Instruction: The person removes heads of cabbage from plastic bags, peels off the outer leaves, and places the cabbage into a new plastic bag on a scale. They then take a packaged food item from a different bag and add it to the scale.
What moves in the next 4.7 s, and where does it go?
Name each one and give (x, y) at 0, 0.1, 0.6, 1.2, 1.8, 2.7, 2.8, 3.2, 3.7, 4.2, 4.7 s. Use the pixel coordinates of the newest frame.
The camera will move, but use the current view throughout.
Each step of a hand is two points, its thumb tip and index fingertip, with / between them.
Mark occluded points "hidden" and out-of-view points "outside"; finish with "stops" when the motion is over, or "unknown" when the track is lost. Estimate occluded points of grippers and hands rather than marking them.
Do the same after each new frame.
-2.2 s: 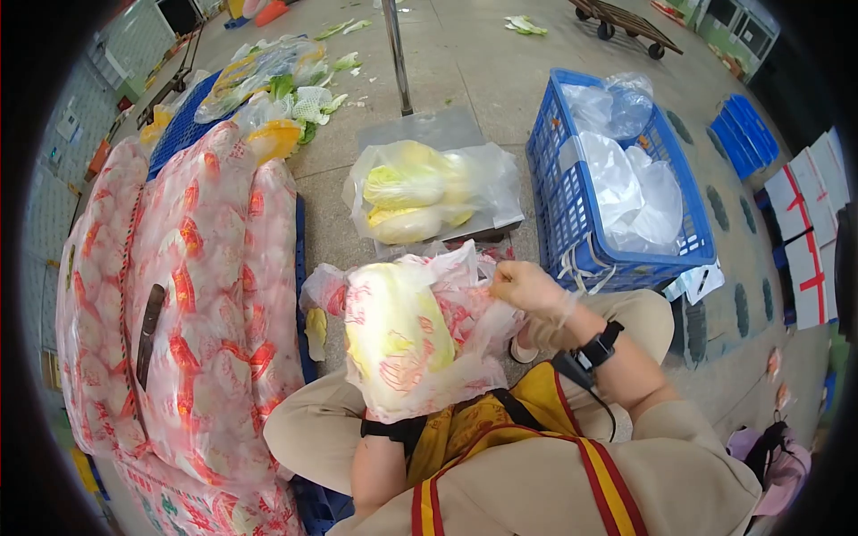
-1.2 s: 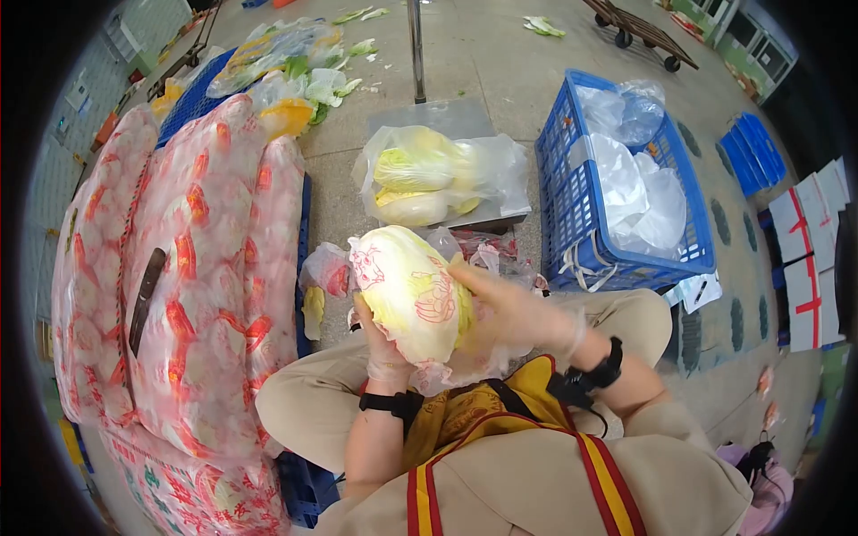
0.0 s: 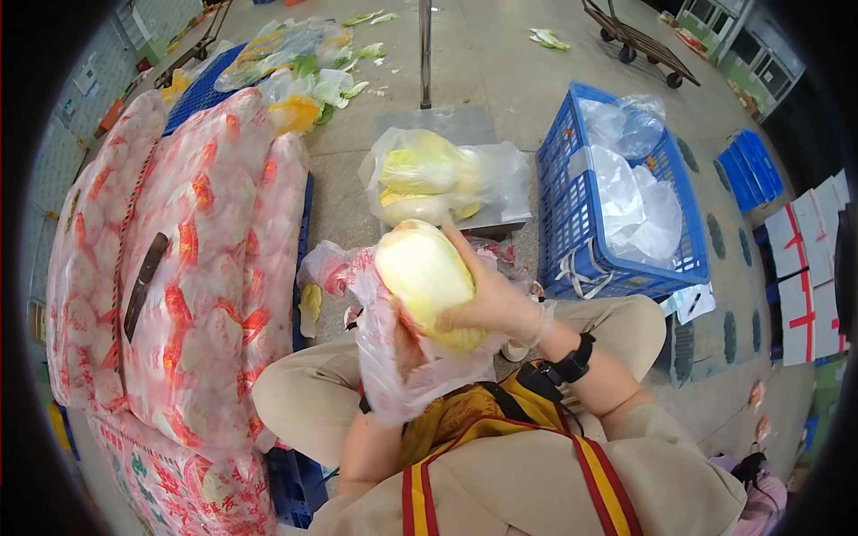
pale yellow napa cabbage: (429, 284) (443, 280) (564, 239) (495, 256) (449, 237) (497, 166) (480, 181) (478, 157) (485, 151) (493, 161) (489, 135)
thin red-printed plastic wrapper: (399, 351) (406, 340) (444, 318) (430, 345) stops
clear bag of cabbages: (440, 178) (440, 178) (440, 178) (440, 178) (447, 166) (464, 152) (465, 152) (448, 155) (446, 169) (452, 168) (445, 126)
left hand: (369, 304)/(397, 281) (369, 310)/(396, 286) (434, 300)/(429, 286) (502, 305)/(468, 237) (397, 170)/(361, 159) (433, 136)/(423, 89) (431, 141)/(423, 117) (413, 116)/(410, 117) (379, 189)/(382, 196) (381, 135)/(379, 148) (374, 44)/(371, 48)
right hand: (446, 311)/(450, 231) (456, 311)/(461, 227) (598, 232)/(538, 216) (496, 303)/(544, 217) (476, 201)/(440, 206) (516, 142)/(492, 146) (500, 151)/(480, 157) (474, 130)/(467, 137) (480, 140)/(498, 134) (538, 163)/(533, 166) (537, 44)/(535, 41)

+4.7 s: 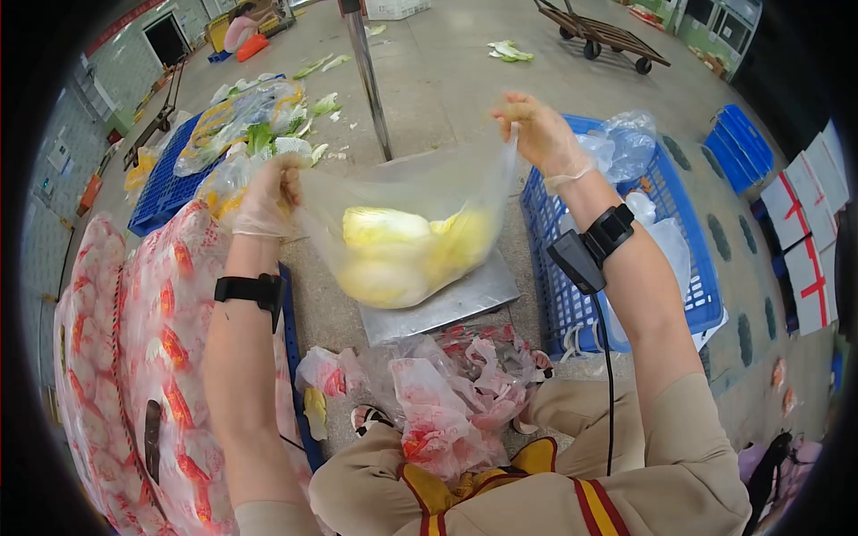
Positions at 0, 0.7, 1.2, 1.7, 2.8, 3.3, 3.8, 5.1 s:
thin red-printed plastic wrapper: (440, 421) (440, 421) (440, 421) (440, 421) (447, 447) (465, 466) (462, 454) (462, 454)
clear bag of cabbages: (406, 241) (420, 251) stops
large crumpled clear plastic sack: (469, 373) (469, 373) (469, 373) (469, 373) (469, 373) (467, 389) (450, 393) (420, 394)
left hand: (293, 158)/(290, 167) (335, 257)/(332, 270) (274, 278)/(265, 267) (269, 361)/(268, 345) (313, 444)/(310, 426) (435, 433)/(439, 427) (428, 457)/(422, 452) (440, 445)/(437, 441)
right hand: (506, 108)/(501, 98) (505, 210)/(497, 191) (546, 202)/(554, 189) (458, 369)/(467, 356) (447, 421)/(441, 416) (461, 450)/(454, 443) (426, 441)/(435, 428) (464, 296)/(454, 299)

